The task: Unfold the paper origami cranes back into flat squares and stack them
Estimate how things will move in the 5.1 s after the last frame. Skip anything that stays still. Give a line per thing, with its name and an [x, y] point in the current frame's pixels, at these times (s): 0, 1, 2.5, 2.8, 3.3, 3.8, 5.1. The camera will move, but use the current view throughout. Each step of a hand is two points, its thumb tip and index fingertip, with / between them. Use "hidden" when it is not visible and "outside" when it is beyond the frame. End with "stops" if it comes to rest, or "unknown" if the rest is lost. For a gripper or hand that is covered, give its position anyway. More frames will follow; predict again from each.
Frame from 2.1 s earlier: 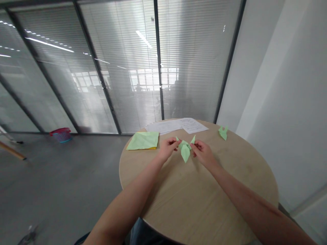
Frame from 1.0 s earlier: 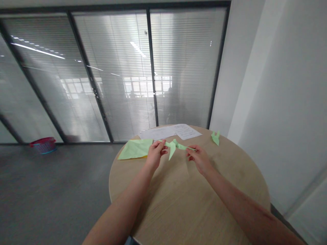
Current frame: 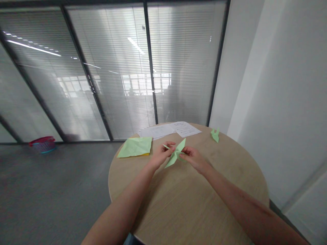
left hand: [176, 148]/[175, 145] [176, 148]/[175, 148] [176, 148]/[175, 153] [176, 148]/[174, 152] [175, 148]/[173, 149] [180, 155]/[179, 154] [177, 149]/[176, 148]

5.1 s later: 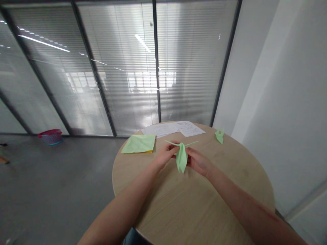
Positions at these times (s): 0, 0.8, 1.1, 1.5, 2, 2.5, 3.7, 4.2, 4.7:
left hand: [181, 147]/[180, 147] [175, 146]/[176, 148] [177, 151]/[177, 149] [175, 150]/[174, 148] [175, 151]/[177, 147] [179, 148]/[179, 145] [175, 147]/[176, 146] [176, 147]/[176, 149] [177, 150]/[177, 153]
right hand: [184, 149]/[181, 151] [187, 150]/[188, 153] [186, 151]/[188, 155] [185, 153]/[187, 155] [189, 149]/[192, 152] [190, 146]/[192, 150] [185, 155]/[182, 152] [184, 157]/[180, 154] [190, 151]/[186, 151]

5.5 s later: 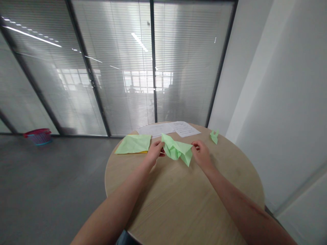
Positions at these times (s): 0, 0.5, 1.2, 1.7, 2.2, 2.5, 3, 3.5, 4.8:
light green origami paper: [177, 150] [179, 145] [181, 152] [186, 153] [184, 149] [183, 146] [183, 156] [184, 158] [179, 159]
left hand: [166, 143]/[165, 147] [163, 141]/[162, 144] [170, 146]/[169, 149] [182, 160]/[181, 160] [170, 149]/[170, 149] [170, 147]/[171, 146] [170, 162]/[169, 145] [176, 169]/[182, 165] [169, 161]/[167, 148]
right hand: [193, 148]/[191, 146] [196, 145]/[195, 147] [188, 146]/[188, 149] [195, 141]/[197, 148] [195, 140]/[195, 147] [196, 140]/[193, 143] [194, 149]/[196, 150] [191, 156]/[188, 153] [186, 157]/[188, 151]

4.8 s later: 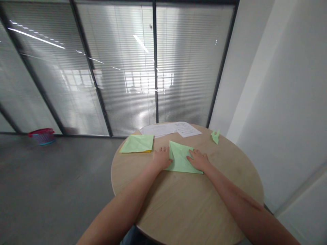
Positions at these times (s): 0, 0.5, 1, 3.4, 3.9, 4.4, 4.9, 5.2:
light green origami paper: [181, 158] [181, 155] [178, 157] [177, 164] [180, 164] [182, 163] [183, 163] [181, 165]
left hand: [172, 160]/[169, 147] [168, 151]/[168, 142] [166, 145]/[165, 147] [164, 142]/[164, 144] [166, 144]/[165, 147] stops

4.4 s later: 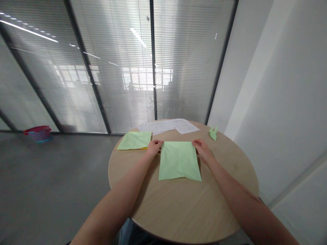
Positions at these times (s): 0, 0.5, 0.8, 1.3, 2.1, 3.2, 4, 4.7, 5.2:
light green origami paper: [179, 160] [181, 159] [179, 161] [182, 161] [179, 157] [179, 155] [147, 127] [136, 138] [136, 139]
left hand: [165, 142]/[162, 145] [165, 142]/[163, 146] [164, 143]/[163, 144] [187, 166]/[182, 155] [177, 155]/[174, 148] [164, 152]/[165, 146] [130, 127]/[133, 124] [122, 137]/[123, 133] [143, 141]/[138, 137]

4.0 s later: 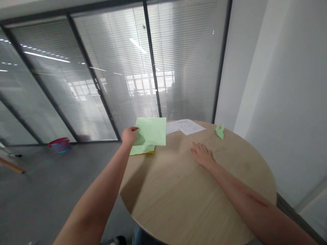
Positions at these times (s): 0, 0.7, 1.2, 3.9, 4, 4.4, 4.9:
light green origami paper: [151, 131] [142, 143] [142, 143] [140, 144] stops
light green origami crane: [220, 132] [220, 132] [220, 132] hidden hidden [189, 144] [188, 153]
left hand: [135, 133]/[138, 129] [129, 142]/[130, 139] [149, 145]/[144, 141] [182, 154]/[184, 153] [182, 153]/[183, 153] [178, 146]/[181, 146] [185, 145]/[187, 141]

